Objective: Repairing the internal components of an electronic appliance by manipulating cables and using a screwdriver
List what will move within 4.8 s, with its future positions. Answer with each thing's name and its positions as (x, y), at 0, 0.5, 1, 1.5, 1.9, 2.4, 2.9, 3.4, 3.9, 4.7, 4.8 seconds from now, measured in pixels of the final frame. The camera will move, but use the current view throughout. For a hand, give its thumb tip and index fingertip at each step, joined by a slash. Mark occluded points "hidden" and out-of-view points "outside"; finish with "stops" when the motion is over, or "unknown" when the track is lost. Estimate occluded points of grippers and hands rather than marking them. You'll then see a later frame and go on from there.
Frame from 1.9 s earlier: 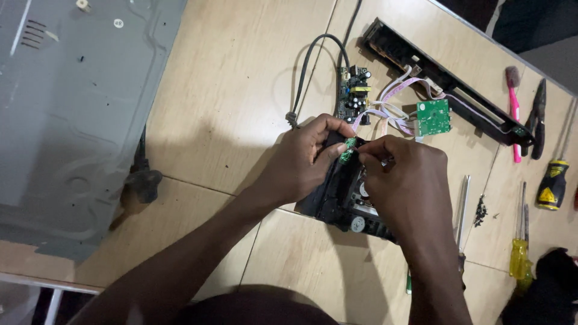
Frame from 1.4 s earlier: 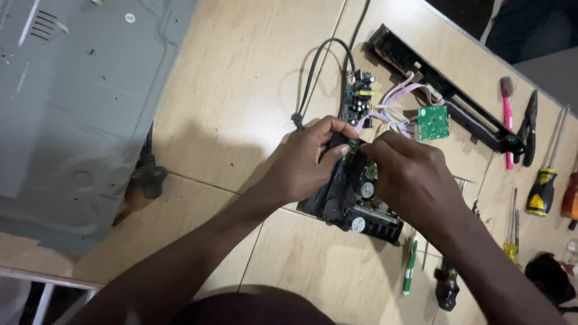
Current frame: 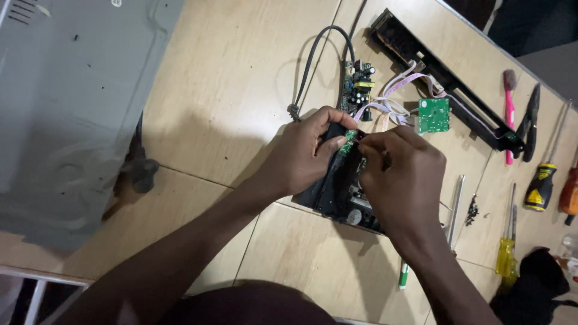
thin metal needle file: (359, 142) (468, 139) (392, 136) (422, 118) (397, 127) (379, 132) (452, 78) (389, 56) (389, 144) (365, 144) (364, 144)
left hand: (340, 140)/(351, 128) (339, 140)/(351, 126) (343, 133)/(355, 128) (342, 135)/(353, 128) (343, 134)/(353, 126) (340, 137)/(353, 128) (341, 136)/(354, 122) (336, 139)/(343, 115) (344, 138)/(350, 127) stops
right hand: (372, 150)/(360, 147) (383, 139)/(357, 138) (392, 146)/(390, 133) (373, 133)/(372, 130) (368, 135)/(366, 132) (373, 133)/(371, 137) (360, 129)/(362, 129) (349, 128)/(348, 132) (392, 149)/(387, 141) (369, 150)/(366, 148) (369, 150)/(367, 149)

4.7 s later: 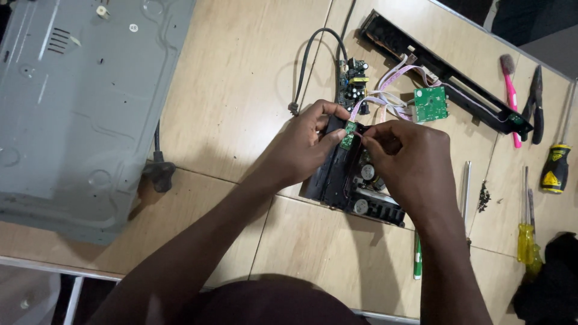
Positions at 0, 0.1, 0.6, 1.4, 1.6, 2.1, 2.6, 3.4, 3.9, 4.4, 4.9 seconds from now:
thin metal needle file: (361, 135) (361, 135) (358, 135) (420, 138) (462, 186) (445, 210) (448, 215) (432, 243) stops
thin metal needle file: (433, 217) (433, 217) (433, 217) (433, 217) (433, 217) (433, 217) (484, 212) (482, 213) (408, 168) (375, 142) (368, 140)
left hand: (344, 132)/(348, 120) (344, 132)/(348, 120) (335, 130)/(346, 114) (344, 131)/(349, 124) (344, 131)/(348, 119) (357, 132)/(351, 118) (349, 130)/(342, 118) (358, 131)/(352, 127) (355, 131)/(349, 126) (352, 131)/(348, 126) (349, 132)/(347, 125)
right hand: (367, 141)/(363, 140) (366, 141)/(365, 141) (367, 137)/(360, 136) (422, 148)/(415, 138) (459, 194)/(463, 182) (441, 215)/(448, 213) (456, 212)/(462, 210) (456, 196)/(448, 202) (396, 175)/(392, 175) (379, 151)/(362, 143) (381, 151)/(360, 143)

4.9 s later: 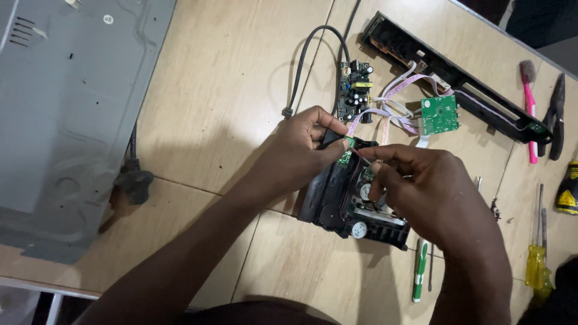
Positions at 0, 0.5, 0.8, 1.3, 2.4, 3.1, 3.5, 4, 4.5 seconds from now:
thin metal needle file: (365, 160) (364, 156) (361, 148) (356, 150) (479, 142) (420, 178) (474, 176) (477, 189) (507, 187)
right hand: (381, 167)/(358, 156) (382, 176)/(368, 173) (395, 174)/(365, 158) (373, 152)/(372, 155) (368, 147)/(350, 147) (371, 154)/(392, 159) (441, 148)/(445, 141) (440, 160)/(440, 152) (478, 155)/(441, 147)

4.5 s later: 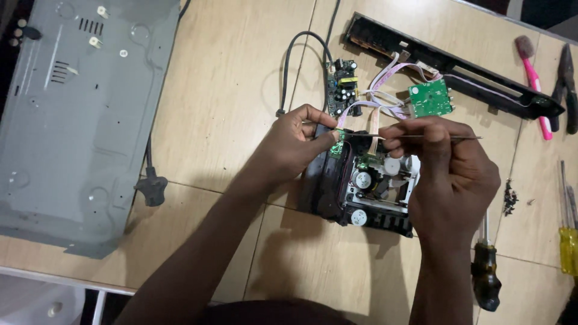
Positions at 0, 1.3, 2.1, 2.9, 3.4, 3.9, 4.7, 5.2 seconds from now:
thin metal needle file: (412, 136) (397, 138) (411, 130) (385, 130) (389, 134) (385, 163) (486, 250) (446, 212)
right hand: (436, 126)/(410, 126) (402, 124)/(387, 128) (399, 126)/(412, 119) (448, 113)/(402, 125) (427, 111)/(404, 111) (416, 162)/(392, 150) (493, 265)/(494, 257) (476, 244)/(477, 239)

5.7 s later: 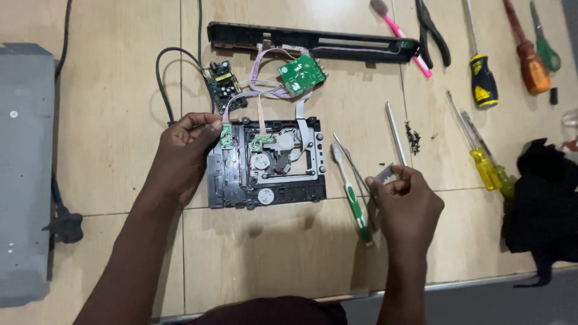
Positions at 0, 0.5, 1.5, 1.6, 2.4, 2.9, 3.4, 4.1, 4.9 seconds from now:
black-handled screwdriver: (403, 161) (403, 161) (403, 161) (403, 161) (403, 161) (403, 161) (426, 177) (464, 169) (464, 169)
small grey cutter blade: (385, 174) (378, 178) (363, 178) (363, 176) hidden hidden hidden hidden hidden
right hand: (370, 183)/(392, 173) (365, 189)/(385, 182) (368, 188)/(371, 180) (369, 185)/(373, 177) (381, 166)/(381, 166) (424, 145)/(425, 150) (420, 184)/(432, 185) (484, 163)/(493, 168) (497, 167)/(502, 167)

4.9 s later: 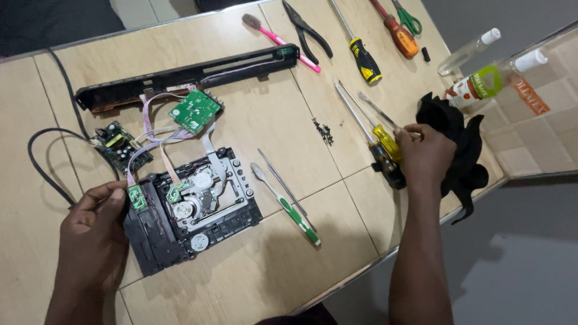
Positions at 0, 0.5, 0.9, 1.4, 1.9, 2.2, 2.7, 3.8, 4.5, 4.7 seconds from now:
green and white toothbrush: (285, 204) (285, 204) (287, 206) (361, 153) (345, 148) (354, 143) (347, 140) (354, 140) stops
dull yellow flathead screwdriver: (402, 132) (386, 110) (396, 128) (396, 128) (396, 128) (396, 128) (396, 128) (401, 130) (388, 130) (388, 131)
right hand: (400, 132)/(405, 130) (395, 119)/(401, 118) (292, 228)/(300, 222) (373, 172)/(372, 167) (357, 163)/(355, 161) (363, 156)/(360, 154) (357, 153)/(355, 152) (405, 148)/(425, 138) (396, 147)/(404, 147) (398, 149)/(404, 149)

